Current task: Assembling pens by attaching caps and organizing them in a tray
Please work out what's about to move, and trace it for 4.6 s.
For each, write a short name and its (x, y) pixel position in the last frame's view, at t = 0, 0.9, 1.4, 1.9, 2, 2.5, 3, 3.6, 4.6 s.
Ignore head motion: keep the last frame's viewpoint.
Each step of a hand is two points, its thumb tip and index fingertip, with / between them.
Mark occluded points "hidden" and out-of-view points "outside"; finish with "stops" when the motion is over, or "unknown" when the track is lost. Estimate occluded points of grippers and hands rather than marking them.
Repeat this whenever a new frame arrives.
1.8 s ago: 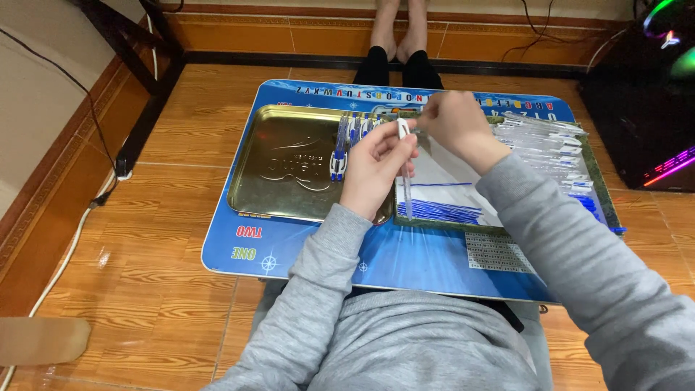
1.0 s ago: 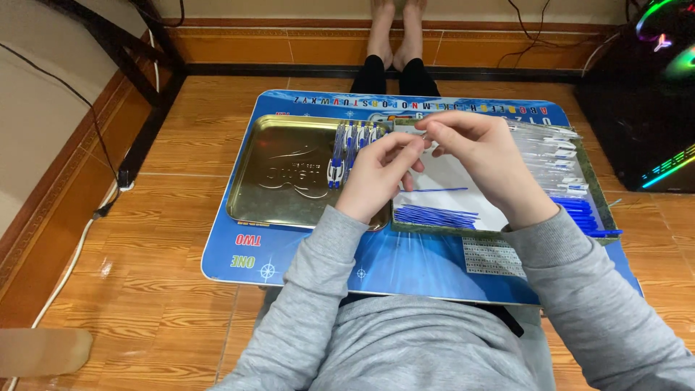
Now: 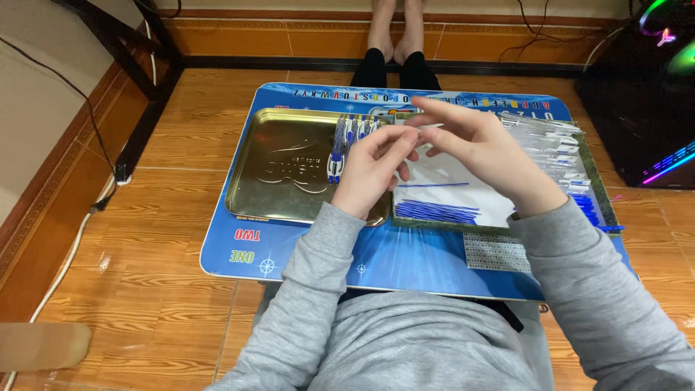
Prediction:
clear pen barrel with white clip: (399, 160) (400, 161) (408, 166) (412, 164) (414, 165) (415, 167) (418, 164) (415, 154) (420, 163)
thin blue ink refill: hidden hidden (449, 167) (455, 160) (454, 161) (445, 160) (433, 161) hidden hidden
left hand: (410, 136)/(417, 133) (420, 144)/(425, 138) (428, 167)/(426, 168) (433, 166)/(431, 166) (435, 168)/(434, 167) (441, 166)/(441, 163) (440, 166)/(447, 142) (433, 156)/(437, 127) (446, 165)/(448, 159)
right hand: (426, 131)/(412, 107) (441, 210)/(448, 210) (473, 166)/(469, 172) (480, 157)/(472, 163) (476, 153)/(471, 164) (488, 144)/(467, 158) (499, 162)/(473, 148) (558, 221)/(563, 213) (481, 144)/(488, 142)

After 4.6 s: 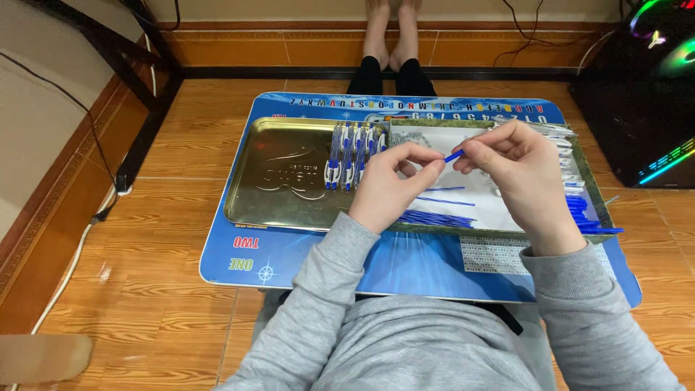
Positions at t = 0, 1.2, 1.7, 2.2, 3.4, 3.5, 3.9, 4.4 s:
clear pen barrel with white clip: (413, 168) (386, 157) (385, 159) (396, 146) (319, 125) (323, 137) (334, 145) (326, 160)
blue pen plunger cap: (455, 155) (402, 129) (403, 128) (407, 124) hidden hidden hidden hidden
left hand: (438, 170)/(440, 165) (402, 137)/(407, 138) (398, 134)/(409, 138) (404, 140)/(405, 130) (316, 133)/(310, 129) (320, 139)/(314, 135) (327, 137)/(331, 145) (370, 154)/(368, 136)

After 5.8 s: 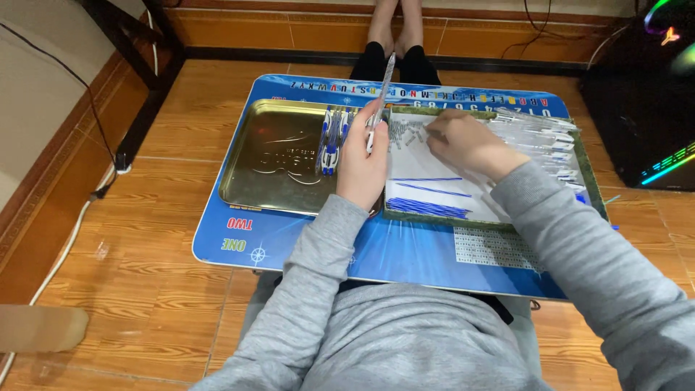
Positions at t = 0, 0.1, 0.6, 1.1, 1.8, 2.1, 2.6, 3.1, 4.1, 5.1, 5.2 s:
clear pen barrel with white clip: (380, 104) (383, 102) (389, 104) (387, 104) (386, 107) (414, 131) (413, 133) (407, 131) (398, 159) (403, 149) (404, 150)
thin blue ink refill: (426, 179) (426, 179) (426, 179) (426, 179) (426, 179) (426, 179) (426, 179) (427, 179) (455, 144) hidden hidden
left hand: (382, 124)/(379, 100) (384, 124)/(379, 101) (389, 127)/(386, 102) (389, 128)/(384, 104) (402, 118)/(396, 110) (420, 141)/(421, 107) (419, 140)/(426, 108) (413, 134)/(422, 104) (424, 153)/(423, 153) (427, 145)/(429, 141) (429, 147)/(430, 143)
right hand: (431, 140)/(428, 129) (431, 139)/(428, 128) (433, 129)/(430, 125) (434, 134)/(431, 132) (448, 104)/(447, 92) (443, 107)/(442, 96) (439, 108)/(438, 98) (424, 190)/(427, 178) (477, 142)/(470, 144) (545, 198)/(546, 184) (551, 200)/(549, 189)

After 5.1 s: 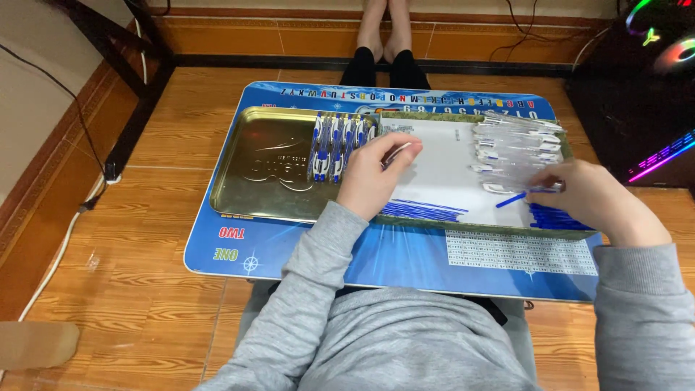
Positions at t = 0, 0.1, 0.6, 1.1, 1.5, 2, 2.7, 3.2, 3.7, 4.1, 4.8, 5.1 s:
clear pen barrel with white clip: (391, 155) (392, 156) (394, 157) (396, 157) (396, 158) (396, 162) (403, 163) (404, 160) (396, 163) (402, 149) (351, 126) (315, 132)
blue pen plunger cap: hidden hidden hidden hidden hidden (527, 171) (455, 140) (444, 145) (426, 136) (412, 129) (362, 96) (319, 89)
left hand: (414, 150)/(417, 146) (417, 152)/(418, 149) (419, 154)/(419, 148) (420, 153)/(421, 148) (421, 155)/(421, 150) (424, 161)/(425, 153) (430, 159)/(432, 148) (429, 158)/(430, 152) (417, 153)/(417, 151) (403, 143)/(411, 124) (352, 114)/(351, 89) (319, 107)/(318, 96)
right hand: (533, 200)/(534, 186) (539, 202)/(537, 191) (543, 200)/(545, 195) (551, 200)/(545, 194) (553, 198)/(543, 190) (532, 184)/(531, 175) (461, 136)/(474, 123) (451, 144)/(448, 130) (433, 175)/(418, 142) (458, 157)/(455, 126) stops

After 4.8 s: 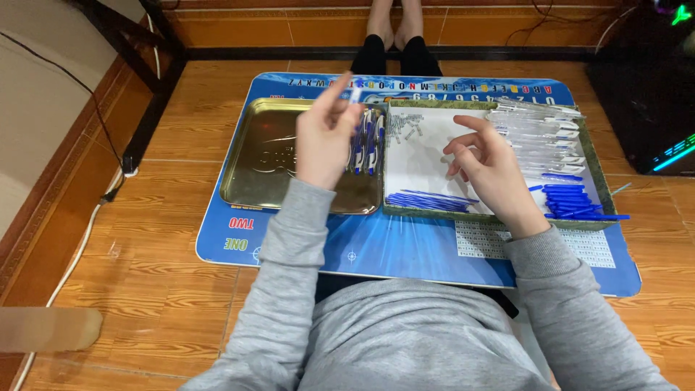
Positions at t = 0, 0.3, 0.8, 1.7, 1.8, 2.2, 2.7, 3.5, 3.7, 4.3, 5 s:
clear pen barrel with white clip: (350, 114) (314, 121) (265, 120) (317, 133) (318, 134) (315, 133) (313, 136) stops
clear pen barrel with white clip: hidden hidden hidden hidden hidden hidden hidden (374, 121) (379, 127) (380, 133) (384, 132)
blue pen plunger cap: (359, 83) (316, 76) (249, 125) hidden hidden hidden hidden (305, 168) stops
left hand: (352, 102)/(350, 77) (317, 96)/(317, 84) (260, 127)/(257, 120) (314, 150)/(314, 144) (315, 149)/(315, 145) (312, 135)/(308, 139) (332, 129)/(331, 125) (387, 127)/(388, 129) (389, 132)/(388, 137) (389, 140)/(388, 138) (397, 136)/(400, 109)
right hand: (460, 149)/(457, 117) (463, 146)/(459, 115) (461, 148)/(459, 115) (462, 146)/(448, 140) (466, 145)/(454, 139) (494, 157)/(493, 137) (498, 158)/(499, 144) (415, 128)/(412, 107) (406, 139)/(405, 128) (423, 142)/(418, 131) (417, 103)/(408, 102)

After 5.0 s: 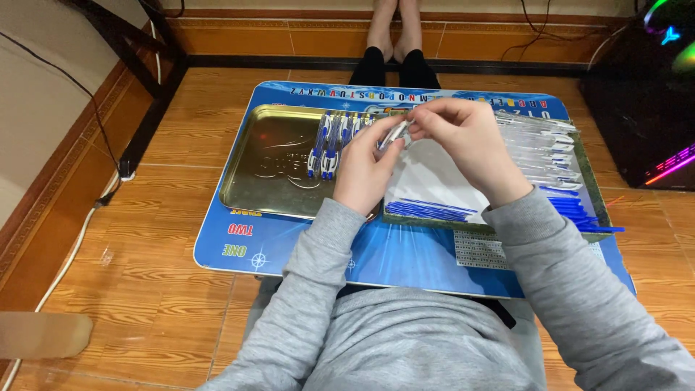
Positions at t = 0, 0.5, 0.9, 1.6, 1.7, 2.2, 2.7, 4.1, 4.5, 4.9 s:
clear pen barrel with white clip: (388, 140) (388, 141) (388, 143) (387, 144) (386, 143) (383, 145) (380, 155) (401, 166) (387, 152) (391, 155)
thin blue ink refill: hidden hidden hidden hidden hidden hidden (424, 193) (447, 153) hidden hidden
left hand: (400, 144)/(403, 118) (401, 144)/(404, 119) (400, 145)/(404, 121) (401, 145)/(404, 122) (400, 144)/(403, 121) (397, 146)/(402, 124) (406, 149)/(406, 142) (424, 166)/(424, 158) (409, 149)/(410, 140) (413, 153)/(415, 142)
right hand: (420, 112)/(412, 112) (419, 104)/(410, 105) (419, 103)/(411, 105) (413, 113)/(406, 109) (414, 124)/(408, 120) (424, 214)/(428, 212) (433, 190)/(426, 194) (452, 156)/(437, 146) (485, 195)/(486, 185) (529, 213)/(525, 205)

